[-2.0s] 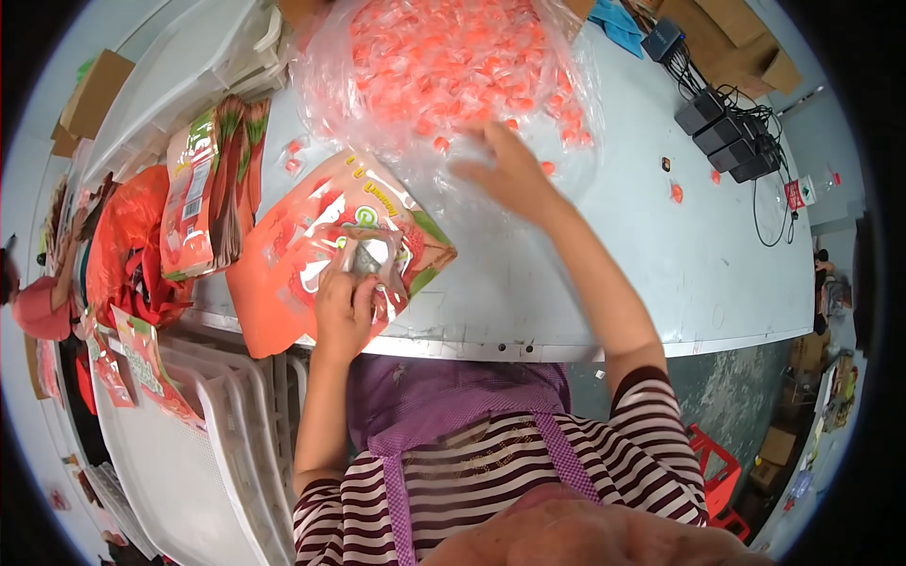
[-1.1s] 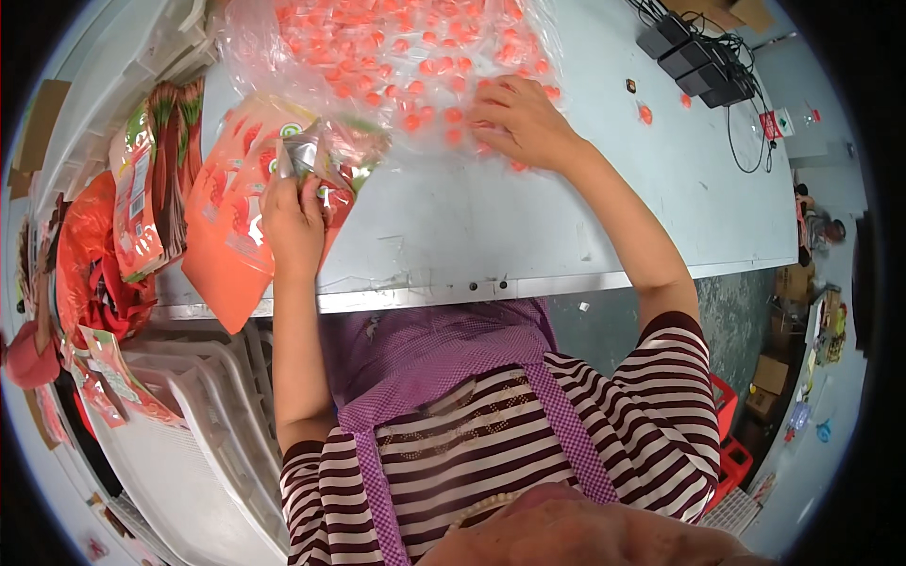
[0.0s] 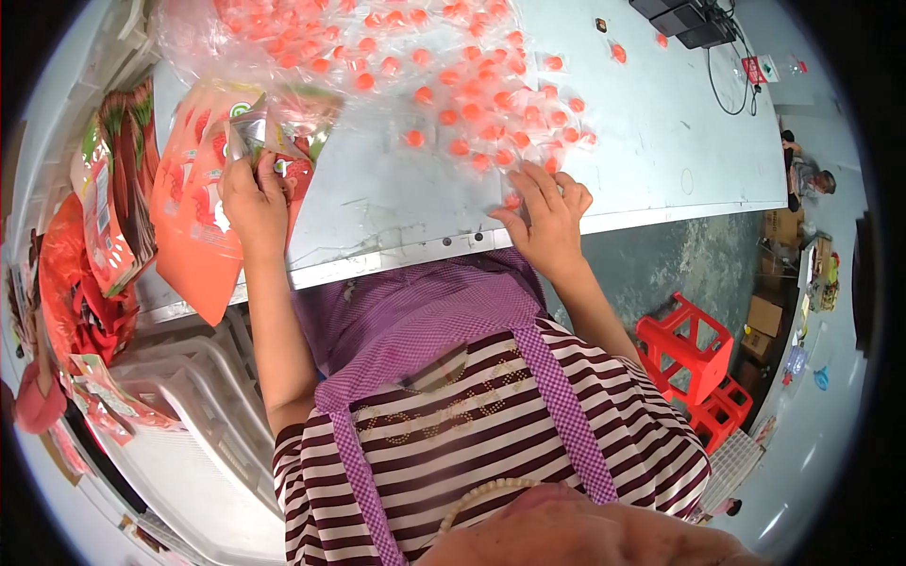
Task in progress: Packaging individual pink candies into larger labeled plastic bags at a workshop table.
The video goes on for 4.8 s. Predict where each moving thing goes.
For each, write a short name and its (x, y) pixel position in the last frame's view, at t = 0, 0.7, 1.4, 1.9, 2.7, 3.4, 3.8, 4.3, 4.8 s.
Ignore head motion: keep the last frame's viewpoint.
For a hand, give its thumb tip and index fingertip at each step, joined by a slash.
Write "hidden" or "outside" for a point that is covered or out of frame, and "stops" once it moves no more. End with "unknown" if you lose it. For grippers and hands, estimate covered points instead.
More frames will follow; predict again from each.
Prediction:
handful of wrapped pink candies: (495, 141) (481, 161) (434, 192) (394, 187) (379, 189) (379, 189) (379, 189) (373, 187) (370, 188)
right hand: (496, 214)/(514, 176) (463, 236)/(466, 209) (414, 227)/(407, 191) (397, 183)/(399, 133) (427, 165)/(443, 115) (398, 138)/(412, 88) (405, 147)/(415, 104) (405, 189)/(405, 142) (508, 198)/(518, 184)

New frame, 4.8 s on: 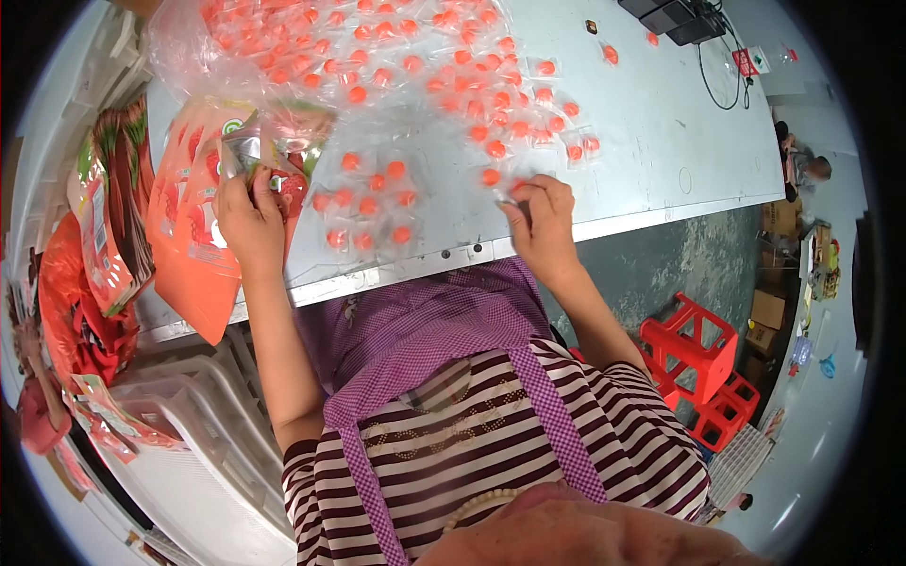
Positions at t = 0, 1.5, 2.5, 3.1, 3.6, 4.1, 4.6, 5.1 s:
red Peeled Fudge pouch: (238, 197) (237, 193) (235, 194) (223, 210) (241, 261) (279, 237) stops
handful of wrapped pink candies: (367, 202) (389, 204) (385, 199) (371, 191) (371, 193) (393, 175) (376, 182) (356, 164)
left hand: (264, 171)/(256, 175) (263, 171)/(255, 175) (258, 175)/(242, 170) (225, 216)/(211, 221) (270, 274)/(237, 275) (308, 240)/(285, 236) (334, 240)/(316, 229) (346, 238)/(332, 224)
right hand: (507, 208)/(516, 193) (454, 212)/(454, 172) (429, 245)/(425, 168) (406, 244)/(383, 162) (403, 217)/(384, 173) (414, 177)/(416, 172) (354, 198)/(366, 190) (356, 136)/(341, 152)

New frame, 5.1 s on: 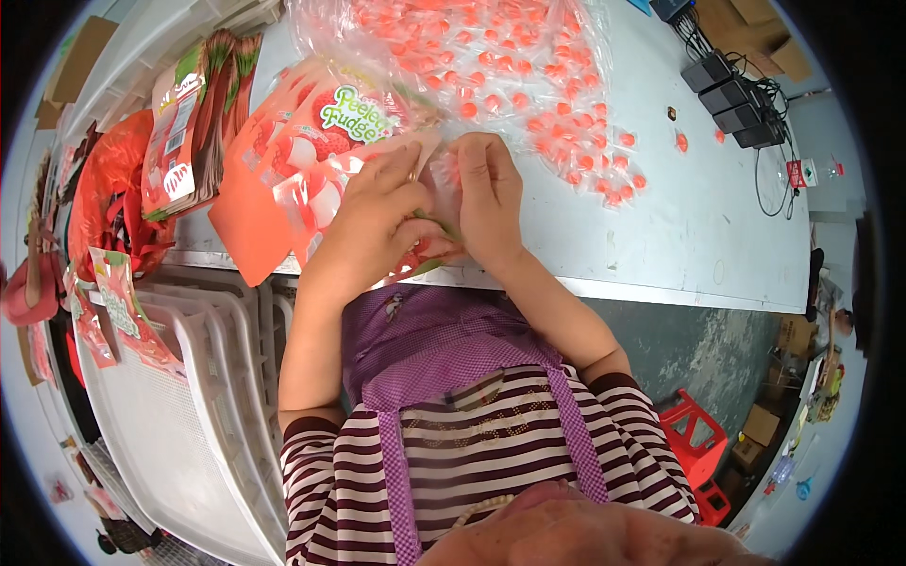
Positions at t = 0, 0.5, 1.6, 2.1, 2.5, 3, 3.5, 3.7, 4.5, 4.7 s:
red Peeled Fudge pouch: (361, 208) (364, 231) (341, 317) (321, 301) (335, 273) (380, 251) (367, 267) (363, 266) (352, 303) (333, 330)
handful of wrapped pink candies: (452, 170) (416, 208) (354, 319) hidden hidden hidden hidden hidden hidden hidden
left hand: (423, 231)/(416, 213) (412, 253)/(397, 233) (321, 341)/(320, 316) (276, 314)/(272, 313) (310, 301)/(291, 298) (389, 268)/(374, 267) (394, 267)/(383, 266) (393, 270)/(382, 269) (363, 314)/(356, 314) (332, 367)/(325, 352)
right hand: (468, 143)/(446, 153) (436, 226)/(416, 206) (385, 358)/(384, 350) (421, 239)/(424, 165) (421, 263)/(420, 190) (452, 202)/(471, 194) (409, 191)/(404, 195) (402, 192)/(391, 195) (387, 376)/(376, 313) (403, 404)/(367, 335)

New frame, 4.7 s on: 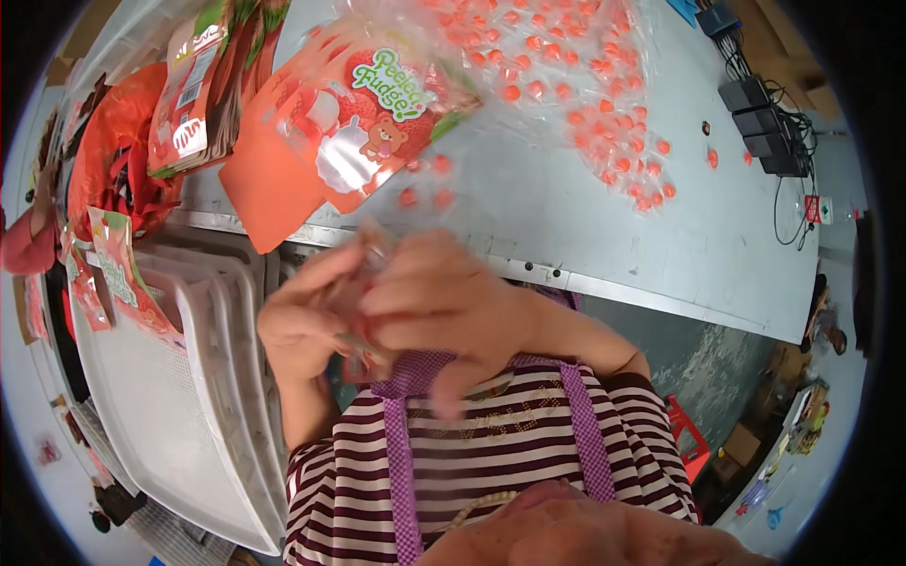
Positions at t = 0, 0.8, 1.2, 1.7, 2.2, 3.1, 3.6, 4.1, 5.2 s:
red Peeled Fudge pouch: (354, 311) (395, 277) (381, 294) (395, 325) (405, 309) (401, 299) (410, 319) (410, 325) (427, 321)
left hand: (351, 351)/(342, 333) (387, 301)/(374, 286) (377, 299)/(368, 283) (394, 345)/(390, 326) (395, 366)/(364, 268) (352, 306)/(345, 292) (372, 329)/(366, 309) (392, 334)/(381, 317) (422, 332)/(404, 324)
right hand: (423, 395)/(391, 320) (482, 168)/(469, 169) (410, 313)/(401, 267) (444, 337)/(453, 332) (443, 312)/(447, 310) (457, 276)/(466, 262) (433, 325)/(442, 301) (428, 324)/(445, 296) (456, 289)/(434, 297)

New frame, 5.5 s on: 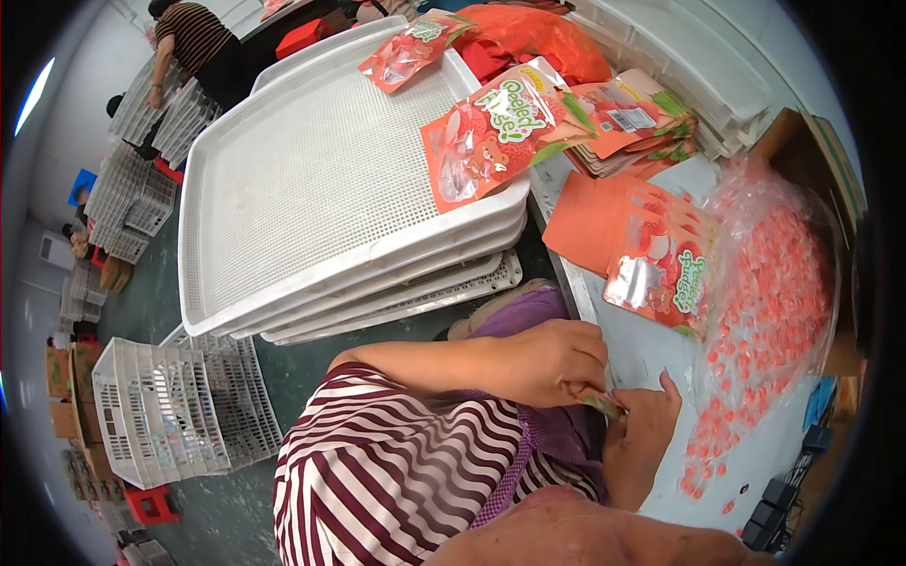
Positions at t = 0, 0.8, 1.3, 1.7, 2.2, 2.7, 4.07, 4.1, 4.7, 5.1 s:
red Peeled Fudge pouch: (597, 403) (599, 400) (598, 393) (588, 381) (438, 53) (474, 84) hidden hidden hidden hidden
left hand: (588, 398)/(591, 388) (581, 393)/(590, 383) (568, 385)/(589, 359) (537, 390)/(569, 362) (434, 42)/outside (460, 111)/(450, 69) (616, 429)/(647, 435) (614, 430)/(644, 437) (624, 404)/(645, 410) (640, 391)/(660, 402)
right hand: (621, 409)/(618, 399) (621, 413)/(622, 403) (627, 416)/(645, 409) (656, 423)/(678, 406) (661, 407)/(660, 399) (652, 421)/(650, 416) (620, 496)/(636, 499) (620, 495)/(636, 499) (635, 473)/(644, 484) (641, 466)/(649, 477)

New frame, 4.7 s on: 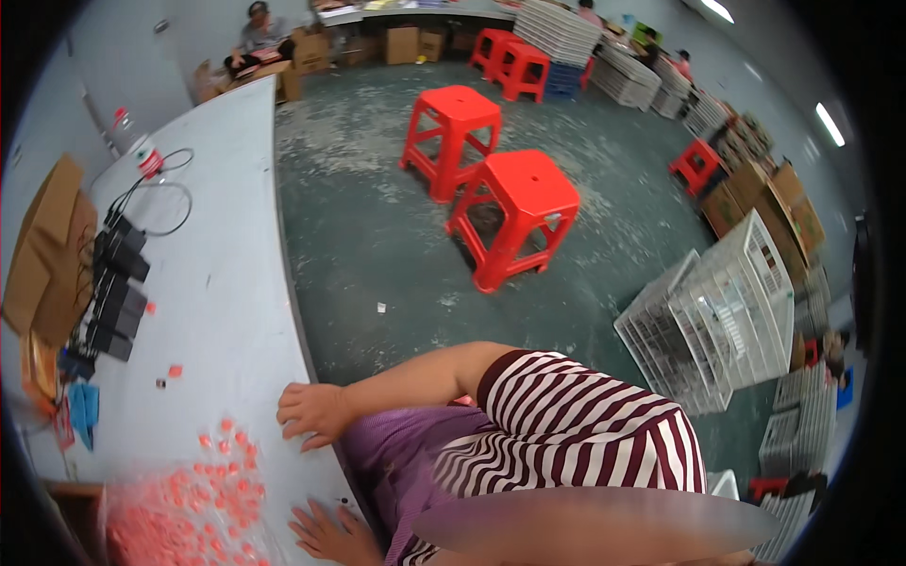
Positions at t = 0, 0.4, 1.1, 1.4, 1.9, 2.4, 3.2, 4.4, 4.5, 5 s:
left hand: (336, 511)/(309, 503) (314, 510)/(291, 502) (331, 517)/(299, 508) (338, 521)/(307, 514) outside outside outside outside outside outside
right hand: (306, 450)/(292, 436) (299, 453)/(286, 440) (296, 457)/(283, 444) (310, 447)/(290, 436) (313, 420)/(288, 416) (312, 419)/(287, 418) outside outside outside outside

